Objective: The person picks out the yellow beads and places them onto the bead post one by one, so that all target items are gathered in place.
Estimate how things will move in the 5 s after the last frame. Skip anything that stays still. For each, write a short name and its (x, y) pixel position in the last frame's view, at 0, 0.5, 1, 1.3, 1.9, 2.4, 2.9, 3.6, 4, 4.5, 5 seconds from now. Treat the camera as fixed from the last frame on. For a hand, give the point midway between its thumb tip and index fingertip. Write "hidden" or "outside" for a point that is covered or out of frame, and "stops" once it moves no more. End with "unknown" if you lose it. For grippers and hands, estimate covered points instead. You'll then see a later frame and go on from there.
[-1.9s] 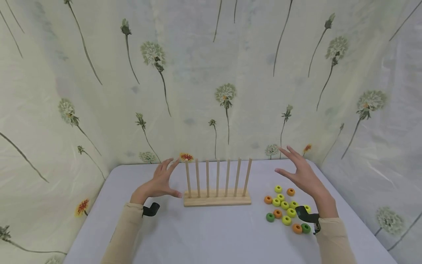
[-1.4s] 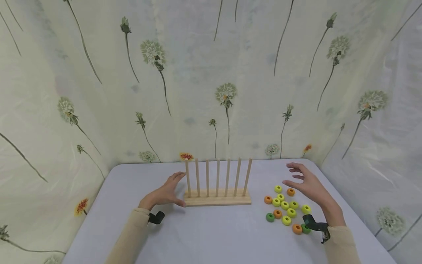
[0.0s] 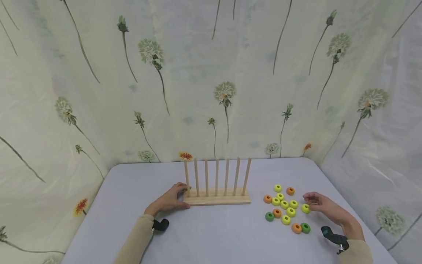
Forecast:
yellow bead: (306, 208) (306, 208) (304, 207) (304, 207) (305, 204) (304, 189) (291, 185) (277, 183) (275, 181) (273, 175) (268, 168)
right hand: (309, 199) (309, 204) (308, 205) (308, 204) (307, 200) (306, 187) (295, 183) (282, 181) (280, 179) (278, 173) (273, 167)

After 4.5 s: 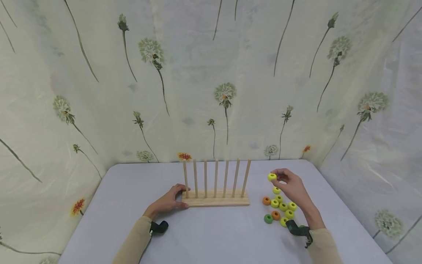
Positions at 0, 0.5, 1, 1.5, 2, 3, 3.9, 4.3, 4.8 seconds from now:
yellow bead: (272, 177) (268, 170) (263, 162) (258, 157) (253, 156) (250, 158) (249, 161) (242, 195) (242, 195)
right hand: (277, 175) (273, 169) (269, 161) (264, 156) (260, 156) (256, 158) stops

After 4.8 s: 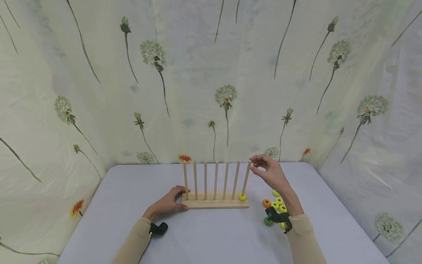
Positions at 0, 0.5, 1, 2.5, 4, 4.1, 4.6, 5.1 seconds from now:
right hand: (257, 162) (262, 164) (271, 175) (299, 199) (294, 205) stops

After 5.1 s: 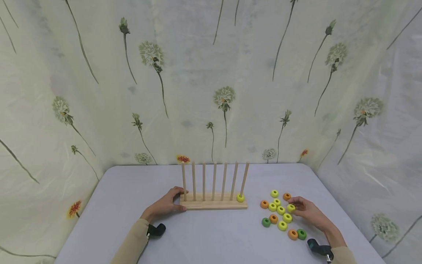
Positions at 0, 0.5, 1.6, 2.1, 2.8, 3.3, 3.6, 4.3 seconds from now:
yellow bead: (291, 208) (291, 205) (285, 199) (272, 193) (266, 177) (262, 162) (257, 159) (250, 158)
right hand: (293, 204) (294, 201) (288, 195) (276, 190) (271, 176) (266, 161) (262, 157) (255, 157)

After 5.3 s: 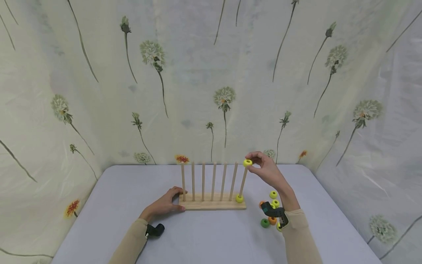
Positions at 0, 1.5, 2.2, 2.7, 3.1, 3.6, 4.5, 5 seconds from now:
yellow bead: (247, 163) (240, 194) stops
right hand: (253, 162) (254, 163) (265, 167) (278, 173) (285, 179) (292, 190) (291, 208) (289, 211)

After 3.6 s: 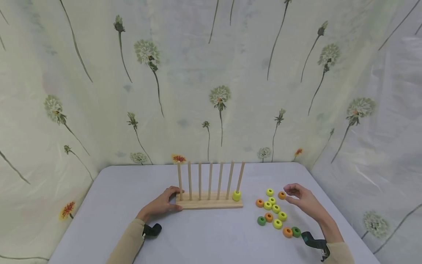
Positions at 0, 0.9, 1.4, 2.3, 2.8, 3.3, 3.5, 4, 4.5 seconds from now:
yellow bead: (282, 216) (282, 216) (282, 216) (282, 215) (282, 215) (282, 214) (283, 214) (282, 211) (281, 208)
right hand: (289, 190) (288, 208) (286, 211) (286, 212) (285, 212) (285, 211) (286, 211) (286, 207) (284, 204)

